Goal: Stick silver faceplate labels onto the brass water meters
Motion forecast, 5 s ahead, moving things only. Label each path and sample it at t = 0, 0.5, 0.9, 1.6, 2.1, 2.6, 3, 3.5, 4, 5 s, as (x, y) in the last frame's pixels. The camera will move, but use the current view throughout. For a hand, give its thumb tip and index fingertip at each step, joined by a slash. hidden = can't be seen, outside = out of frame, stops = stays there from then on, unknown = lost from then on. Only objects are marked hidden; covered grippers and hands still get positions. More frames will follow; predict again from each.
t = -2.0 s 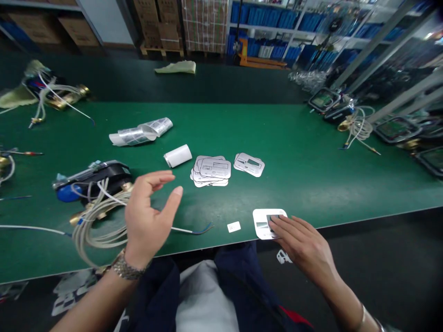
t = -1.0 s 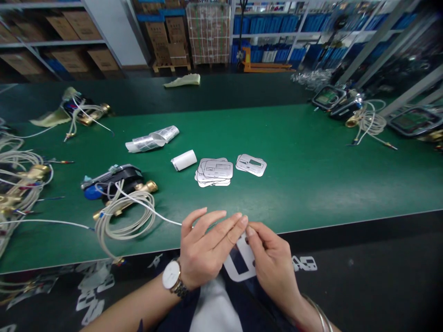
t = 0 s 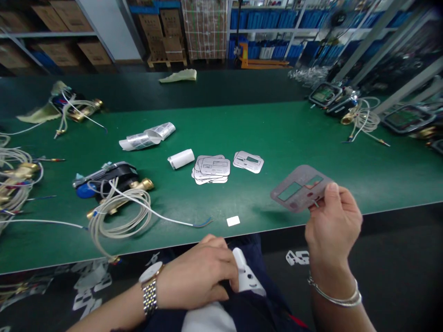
silver faceplate label: (302, 188) (246, 215) (244, 226) (244, 228) (245, 229) (246, 231) stops
left hand: (235, 297)/(241, 290) (220, 211)/(215, 220) (215, 212)/(210, 223) (216, 213)/(210, 222) (216, 214)/(211, 223) (216, 218)/(211, 225) (217, 217)/(211, 224) stops
right hand: (328, 185)/(319, 192) (284, 245)/(279, 203) (272, 230)/(279, 253) (274, 231)/(278, 250) (277, 232)/(281, 253) stops

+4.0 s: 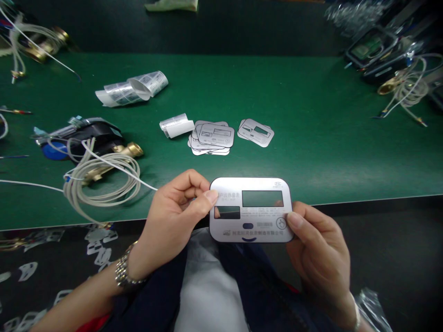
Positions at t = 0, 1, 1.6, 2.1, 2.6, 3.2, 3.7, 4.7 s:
silver faceplate label: (251, 210) (252, 212) (253, 212) (254, 213) (254, 209) (243, 190) stops
left hand: (216, 191)/(208, 201) (217, 193)/(207, 203) (218, 193)/(208, 204) (218, 194)/(208, 205) (222, 192)/(211, 202) (229, 179)/(220, 186) stops
right hand: (288, 214)/(288, 237) (291, 216)/(292, 240) (292, 216)/(295, 240) (291, 216)/(296, 241) (287, 210)/(291, 232) (257, 188)/(264, 199) (257, 189)/(265, 200) (258, 190)/(266, 201)

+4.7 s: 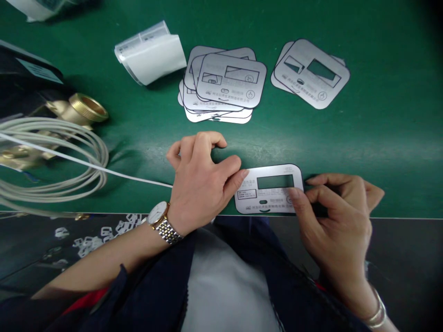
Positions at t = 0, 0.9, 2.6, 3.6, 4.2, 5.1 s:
silver faceplate label: (269, 189) (268, 189) hidden outside outside outside
brass water meter with coiled cable: (31, 92) (31, 92) (62, 113) (130, 148) (125, 147) (131, 148)
small white rectangular sticker: (246, 194) (246, 195) hidden hidden outside outside

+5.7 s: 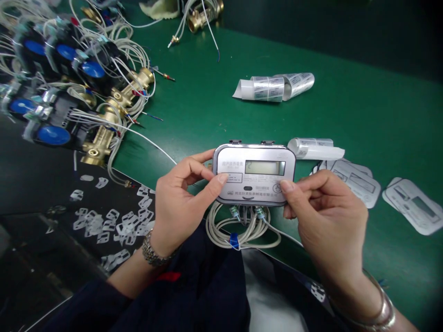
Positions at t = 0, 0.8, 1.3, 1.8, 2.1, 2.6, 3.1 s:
silver faceplate label: (255, 173) (251, 175) (250, 180) (247, 180) (248, 186) (250, 163) hidden
brass water meter with coiled cable: (253, 181) (246, 176) (242, 173) (253, 169) (260, 184) (259, 175) (217, 159)
small white rectangular sticker: (232, 178) (230, 178) (230, 183) (228, 185) (228, 190) hidden hidden
left hand: (226, 178)/(215, 183) (232, 187)/(206, 168) (242, 196)/(216, 142) (240, 193)/(210, 137) (246, 204)/(239, 155) (243, 206)/(231, 136) (167, 169)/(210, 161)
right hand: (281, 184)/(293, 198) (280, 186)/(290, 200) (276, 190)/(288, 205) (280, 186)/(296, 205) (259, 193)/(267, 160) (309, 175)/(296, 171) (274, 230)/(282, 206)

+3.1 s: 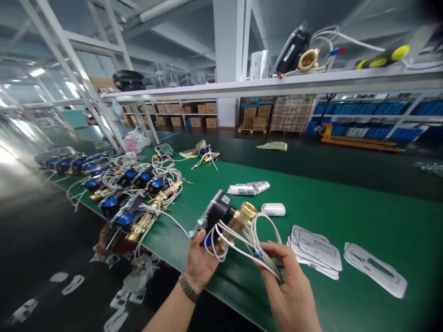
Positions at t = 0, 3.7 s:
brass water meter with coiled cable: (225, 219) (192, 186)
left hand: (202, 230)/(219, 228) (289, 304)/(285, 285)
right hand: (254, 262)/(257, 250) outside

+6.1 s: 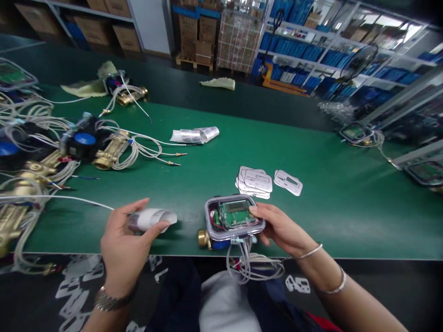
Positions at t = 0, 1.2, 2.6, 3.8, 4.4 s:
small white label roll: (154, 219) (210, 174) stops
brass water meter with visible green circuit board: (233, 219) (222, 210) (222, 210) (234, 211) (220, 221)
small silver printed sticker: hidden hidden hidden (263, 162) (241, 226)
left hand: (166, 216)/(145, 200) (200, 151)/(193, 149) (181, 131)/(184, 137) (243, 198)/(238, 187) (224, 237)/(219, 207)
right hand: (249, 207)/(251, 220) (247, 180)/(244, 181) (198, 142)/(201, 143) (266, 159)/(270, 163) (246, 219)/(254, 221)

